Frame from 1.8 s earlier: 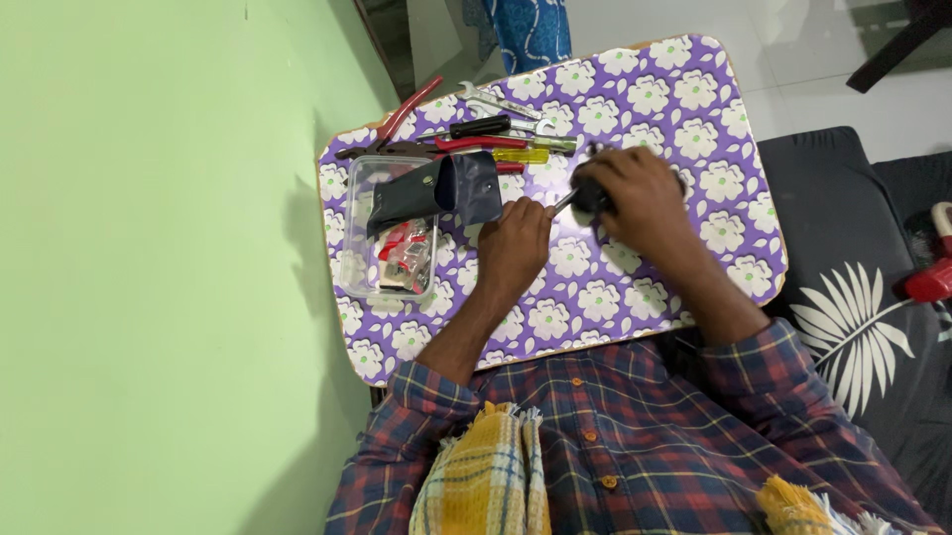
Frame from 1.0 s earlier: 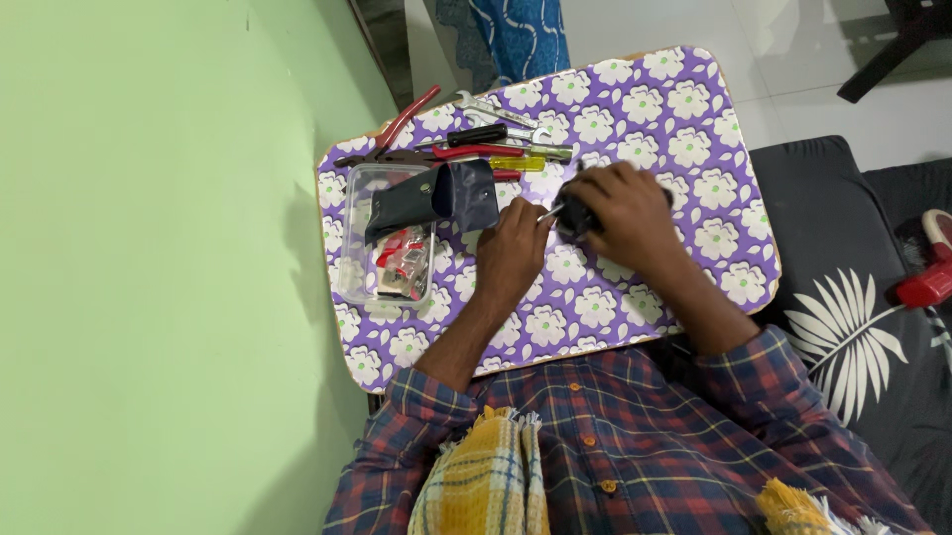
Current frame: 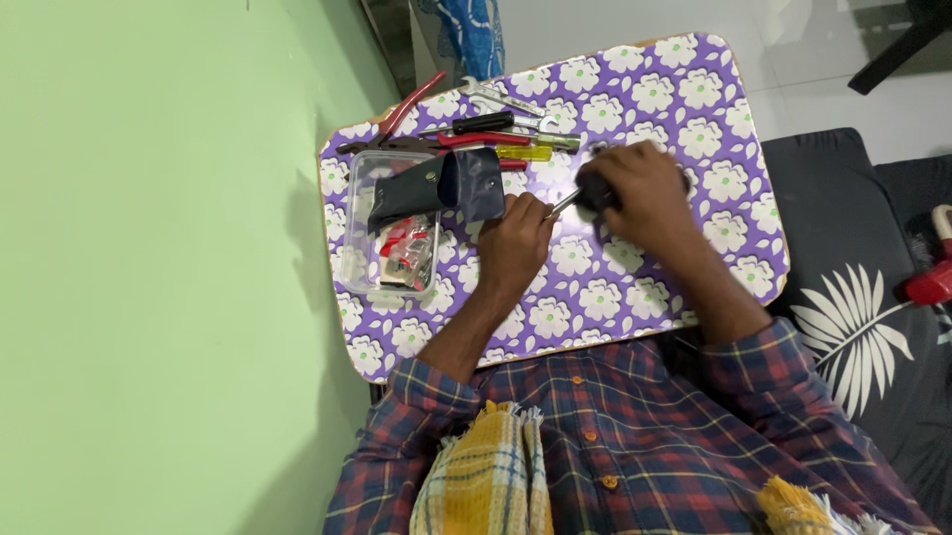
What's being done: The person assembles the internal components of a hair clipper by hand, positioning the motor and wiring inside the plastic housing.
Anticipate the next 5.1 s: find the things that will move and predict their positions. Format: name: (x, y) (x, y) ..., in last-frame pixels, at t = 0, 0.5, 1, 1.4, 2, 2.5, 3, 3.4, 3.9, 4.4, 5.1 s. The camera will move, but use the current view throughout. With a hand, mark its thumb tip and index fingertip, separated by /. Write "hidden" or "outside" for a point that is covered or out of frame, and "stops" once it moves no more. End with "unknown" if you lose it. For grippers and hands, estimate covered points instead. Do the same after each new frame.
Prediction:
black frayed cloth: (613, 187) (621, 180) (594, 206) (579, 213) (598, 197) (615, 183) (598, 205) (601, 203) (604, 196) (584, 214) (611, 194)
right hand: (600, 201)/(584, 172) (612, 200)/(596, 161) (583, 221)/(564, 185) (577, 237)/(554, 197) (597, 214)/(571, 174) (609, 198)/(590, 162) (588, 217)/(569, 180) (586, 208)/(573, 180) (598, 208)/(587, 171) (577, 233)/(566, 196) (596, 209)/(588, 175)

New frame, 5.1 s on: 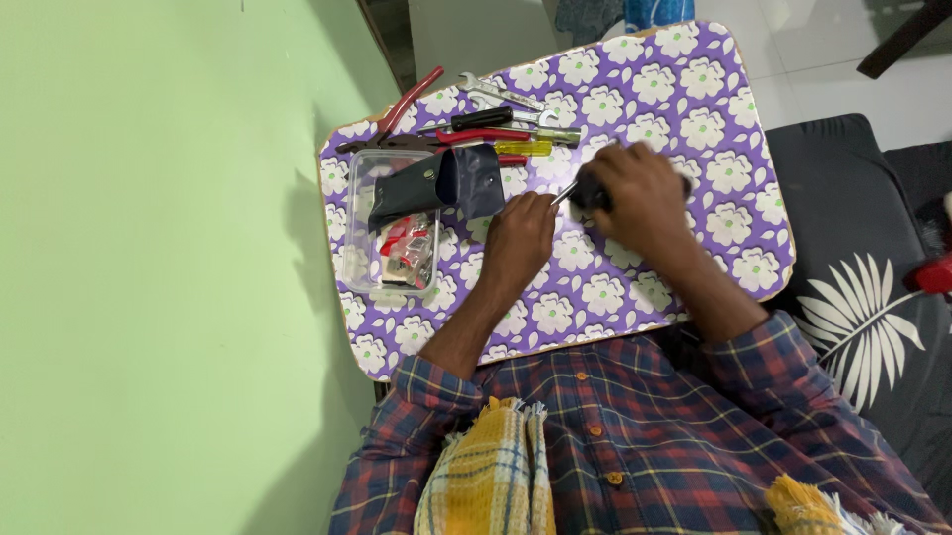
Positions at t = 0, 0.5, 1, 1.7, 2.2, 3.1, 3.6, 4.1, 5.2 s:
black frayed cloth: (611, 189) (596, 202) (624, 175) (617, 180) (627, 172) (592, 204) (604, 193) (591, 203) (621, 178)
right hand: (597, 204)/(588, 171) (591, 210)/(580, 182) (612, 186)/(608, 155) (604, 195)/(600, 164) (614, 181)/(609, 148) (588, 215)/(570, 187) (604, 203)/(583, 171) (592, 213)/(571, 181) (615, 192)/(596, 163)

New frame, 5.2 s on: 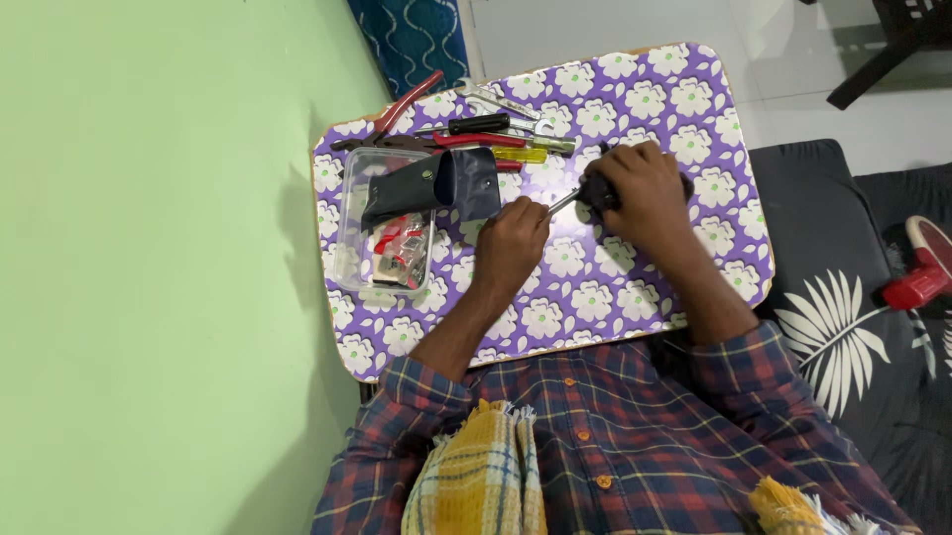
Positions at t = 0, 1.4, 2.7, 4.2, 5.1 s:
black frayed cloth: (616, 187) (601, 204) (633, 163) (575, 231) (588, 214)
thin metal rod tool: (562, 204) (560, 210) (568, 183) stops
right hand: (609, 202)/(592, 172) (592, 221)/(575, 186) (615, 159)/(633, 130) (559, 209)/(550, 193) (575, 194)/(569, 177)

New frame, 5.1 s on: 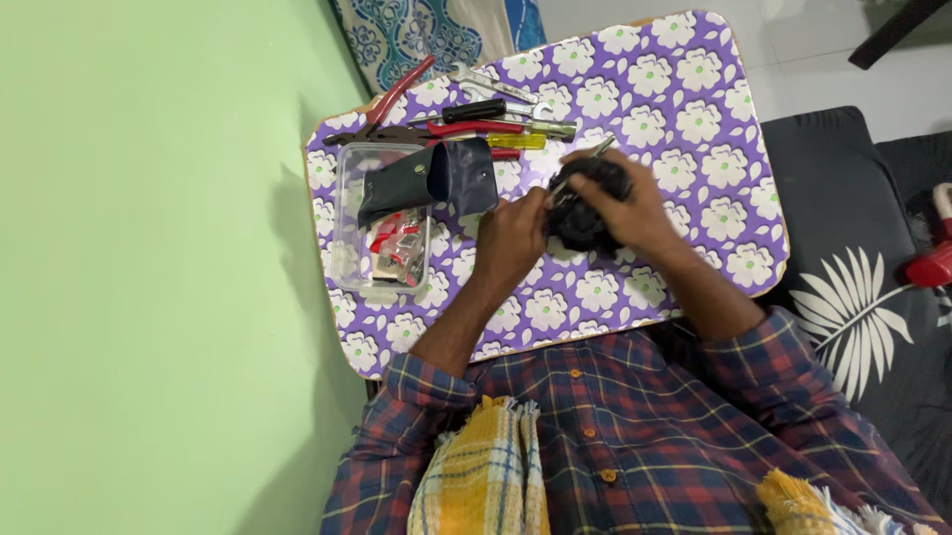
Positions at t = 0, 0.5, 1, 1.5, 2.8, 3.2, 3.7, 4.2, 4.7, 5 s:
black frayed cloth: (589, 205) (595, 195) (599, 193) (631, 162) (629, 167) (613, 175) (586, 181) (586, 193) (625, 163) (590, 190)
thin metal rod tool: (573, 174) (563, 188) (550, 204) (563, 189) (558, 187) (557, 188) (544, 188) (544, 201) (560, 195) (548, 207)
left hand: (544, 206)/(545, 205) (565, 209)/(548, 185) (554, 204)/(549, 202) (551, 204)/(544, 201) (548, 206)/(543, 199) (547, 206)/(544, 195) (544, 208)/(539, 200) (544, 208)/(540, 206) (552, 210)/(546, 211) (554, 211)/(544, 213)
right hand: (575, 184)/(568, 166) (588, 207)/(571, 173) (593, 204)/(574, 179) (619, 175)/(624, 121) (617, 195)/(593, 175) (587, 202)/(580, 190) (576, 202)/(563, 170) (582, 216)/(563, 190) (607, 185)/(585, 161) (591, 211)/(559, 190)

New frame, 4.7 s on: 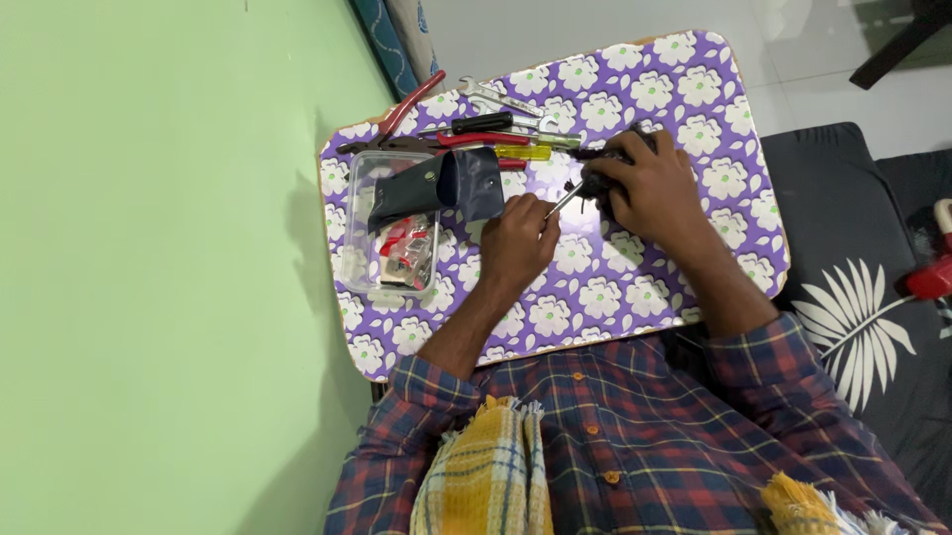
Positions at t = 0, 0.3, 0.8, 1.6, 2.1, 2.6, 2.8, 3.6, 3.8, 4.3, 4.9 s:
black frayed cloth: (625, 172) (591, 198) (615, 184) (609, 187) (590, 205) (627, 178) (608, 189) (637, 171) (602, 189) (620, 181) (605, 200)
thin metal rod tool: (562, 202) (551, 214) (558, 207) (555, 211) (547, 218) (560, 207) (556, 212) (563, 199) (553, 210) (561, 202) (566, 209)
right hand: (608, 193)/(586, 170) (592, 219)/(561, 198) (603, 198)/(584, 174) (582, 228)/(577, 177) (578, 218)/(568, 193) (606, 191)/(599, 167) (592, 209)/(582, 186) (610, 187)/(605, 161) (588, 215)/(577, 190) (591, 188)/(589, 173) (588, 206)/(582, 197)

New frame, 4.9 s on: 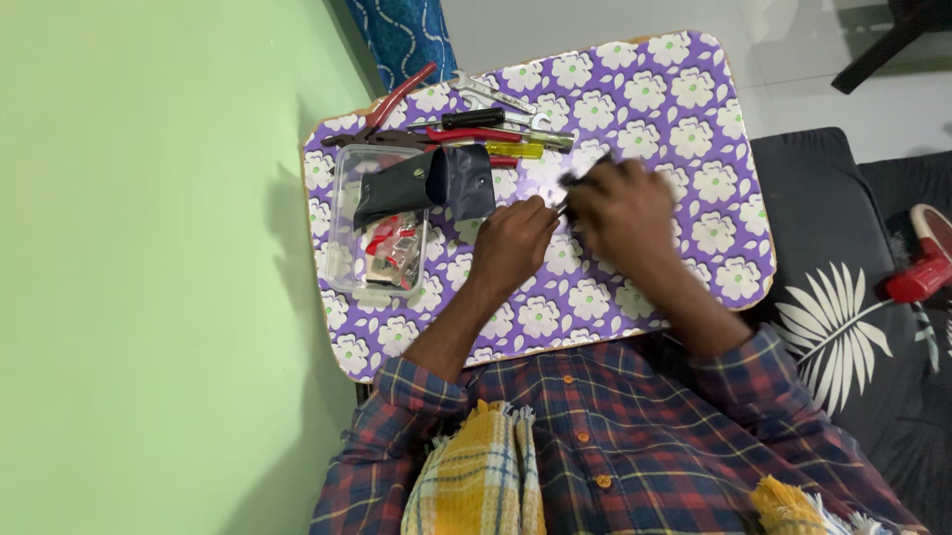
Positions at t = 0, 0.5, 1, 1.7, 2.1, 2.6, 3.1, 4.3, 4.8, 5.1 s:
black frayed cloth: (601, 201) (599, 195) (617, 185) (586, 203) (600, 195) (605, 201) (616, 177) (587, 199) (597, 207) (586, 213)
right hand: (583, 207)/(578, 198) (575, 199)/(576, 186) (597, 205)/(585, 180) (575, 228)/(566, 200) (581, 214)/(574, 181) (590, 210)/(579, 187) (602, 188)/(596, 162) (566, 237)/(566, 212) (585, 221)/(569, 201) (576, 233)/(553, 210)

